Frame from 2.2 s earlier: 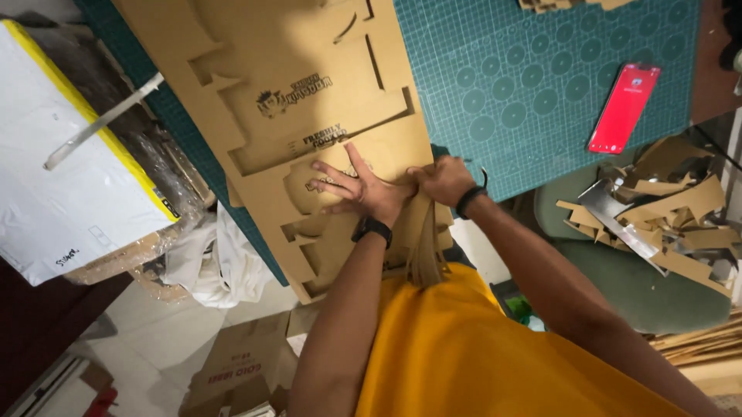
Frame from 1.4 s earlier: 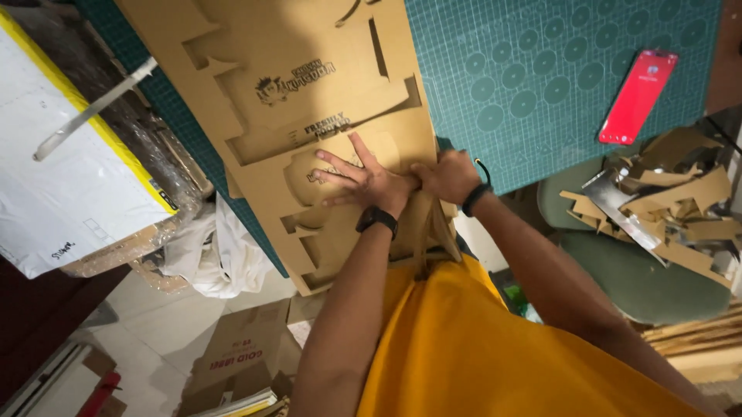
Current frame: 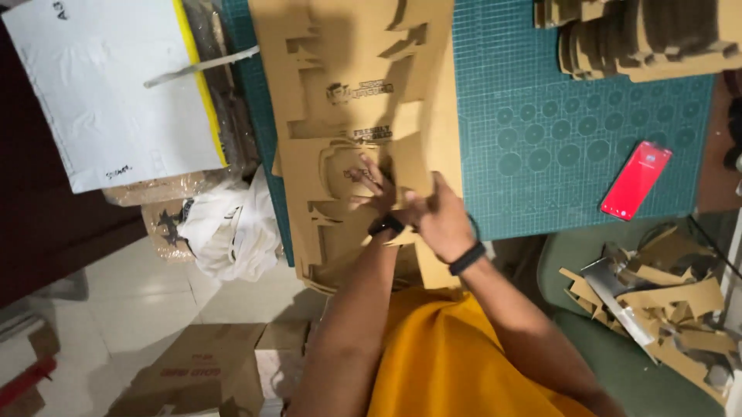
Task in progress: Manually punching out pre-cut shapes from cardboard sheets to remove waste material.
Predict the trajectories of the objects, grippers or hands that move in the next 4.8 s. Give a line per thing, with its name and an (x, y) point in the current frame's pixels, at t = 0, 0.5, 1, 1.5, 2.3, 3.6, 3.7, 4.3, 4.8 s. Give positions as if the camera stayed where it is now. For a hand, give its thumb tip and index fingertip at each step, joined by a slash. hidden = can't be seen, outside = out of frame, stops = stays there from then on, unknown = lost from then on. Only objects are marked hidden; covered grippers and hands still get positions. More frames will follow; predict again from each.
cardboard frames with cut-out holes: (359, 141) (357, 146) (369, 152) (345, 178) (351, 326) outside outside outside outside
left hand: (390, 172)/(377, 149) (444, 196)/(393, 149) (348, 160)/(332, 142) (313, 172)/(295, 154) (303, 286)/(256, 267) outside outside outside outside
right hand: (406, 190)/(411, 184) (432, 186)/(435, 175) (442, 193)/(442, 192) (420, 222)/(419, 225) (468, 263)/(467, 259) outside/(222, 380) (241, 407)/(230, 378) outside outside

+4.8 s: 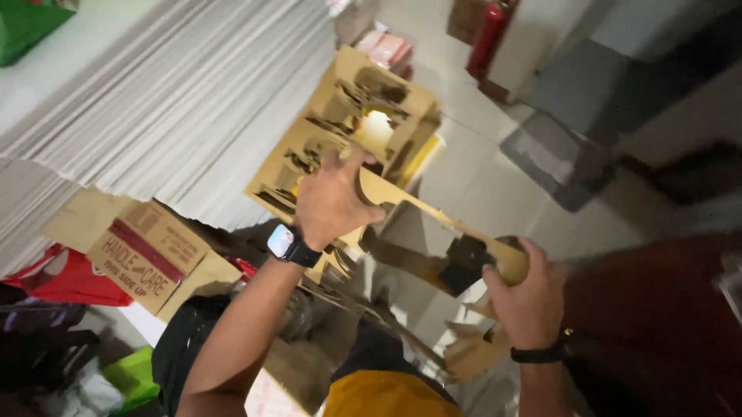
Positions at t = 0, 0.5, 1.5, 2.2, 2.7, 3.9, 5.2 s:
cardboard frames with cut-out holes: (429, 213) (354, 58) (340, 102) (358, 91) (432, 127) hidden hidden
left hand: (382, 213)/(369, 164) (324, 104)/(312, 68) (324, 138)/(312, 122) (331, 126)/(320, 94) (468, 266)/(487, 247) outside outside
right hand: (487, 271)/(519, 240) (422, 153)/(445, 127) (368, 166)/(393, 158) (411, 232)/(413, 230) (440, 383)/(429, 358) outside outside

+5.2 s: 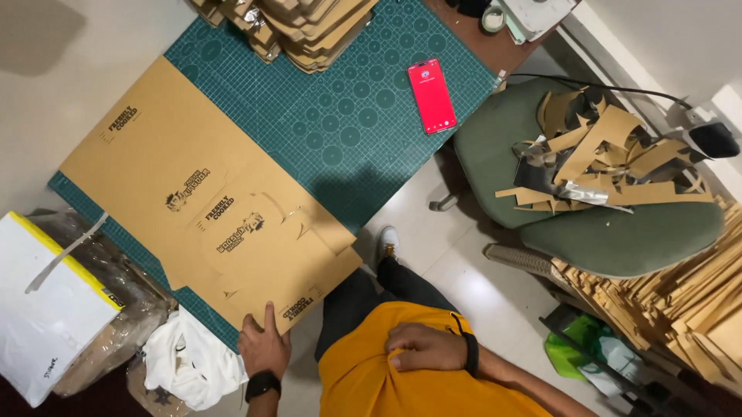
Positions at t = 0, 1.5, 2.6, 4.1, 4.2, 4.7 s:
bunch of die-cut cardboard box blanks: (264, 261) (264, 250) (299, 301) (366, 165) (386, 124) outside
left hand: (286, 335)/(270, 305) (223, 336)/(202, 298) (260, 322)/(327, 305) (207, 180)/(308, 151) (286, 195)/(339, 182) (427, 233)/(444, 212)
right hand: (388, 359)/(411, 361) (307, 255)/(290, 225) (362, 260)/(348, 254) (444, 116)/(407, 98) (465, 82)/(421, 43) outside

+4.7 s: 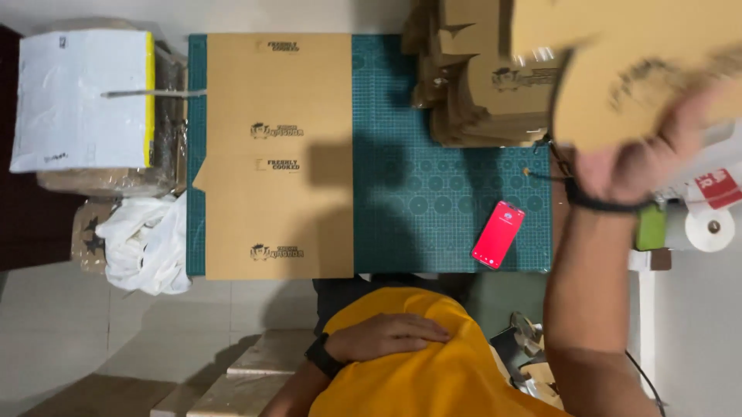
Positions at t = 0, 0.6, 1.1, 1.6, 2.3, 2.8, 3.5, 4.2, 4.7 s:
bunch of die-cut cardboard box blanks: (643, 46) (533, 50) (533, 50) hidden hidden hidden hidden hidden hidden
bunch of printed pre-cut cardboard sheets: (279, 153) (279, 153) (280, 152) (303, 159) (286, 165) (286, 163) stops
left hand: (425, 345)/(448, 339) (385, 342)/(408, 338) (222, 258)/(204, 249) (246, 271)/(235, 266) (226, 244)/(227, 242) (232, 220)/(229, 223) (240, 202)/(222, 194) (219, 238)/(216, 225) (221, 236)/(219, 224)
right hand: (710, 93)/(689, 32) (561, 103)/(536, 147) (369, 259)/(377, 254) (369, 262)/(385, 252) (286, 253)/(285, 252) (226, 213)/(236, 227) (230, 181)/(235, 210) (235, 217)/(240, 238) (213, 226)/(226, 246)

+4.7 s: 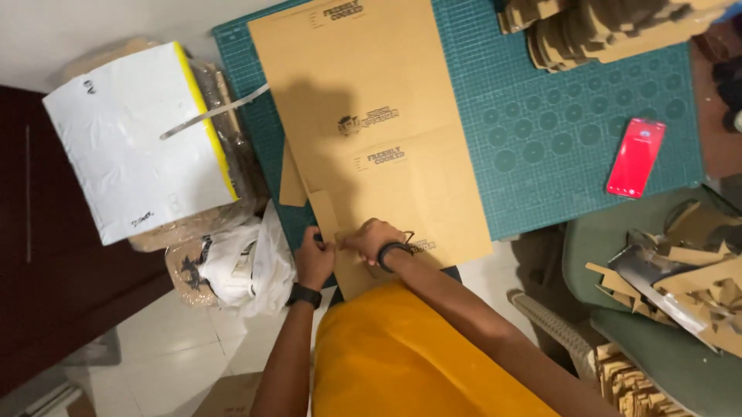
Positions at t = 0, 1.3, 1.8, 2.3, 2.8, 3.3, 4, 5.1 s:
left hand: (331, 244)/(322, 231) (359, 221)/(346, 239) (352, 238)/(327, 244) (384, 254)/(337, 233) (362, 274)/(312, 229) (435, 252)/(439, 185) (432, 249)/(435, 185) (459, 199)/(428, 154)
right hand: (337, 242)/(358, 258) (361, 235)/(363, 242) (372, 226)/(372, 243) (379, 262)/(389, 265) (475, 238)/(492, 243) (470, 239)/(472, 240) (474, 212)/(444, 224) (454, 203)/(460, 205)

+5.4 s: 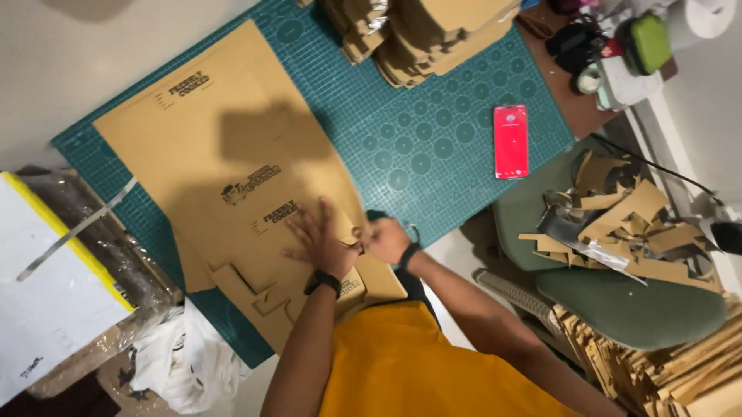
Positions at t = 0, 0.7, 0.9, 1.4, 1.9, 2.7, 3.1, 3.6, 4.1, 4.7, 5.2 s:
bunch of printed pre-cut cardboard sheets: (263, 199) (266, 202) (265, 201) (265, 201) (258, 206) (269, 204) (265, 206) (265, 206) (218, 228) (274, 201) (268, 206)
left hand: (358, 235)/(322, 199) (360, 246)/(320, 197) (363, 247)/(320, 198) (362, 244)/(321, 198) (363, 247)/(322, 200) (317, 239)/(300, 212) (330, 194)/(259, 177) (329, 195)/(259, 176) (278, 218)/(232, 234) (366, 329)/(346, 294) (366, 330)/(344, 292)
right hand: (359, 238)/(366, 242) (367, 219)/(372, 227) (347, 221)/(356, 228) (362, 210)/(359, 223) (348, 215)/(342, 220) (358, 188)/(360, 184) (321, 171)/(331, 168) (325, 173)/(323, 174) (277, 196)/(274, 199) (336, 164)/(332, 162) (390, 268)/(393, 258)

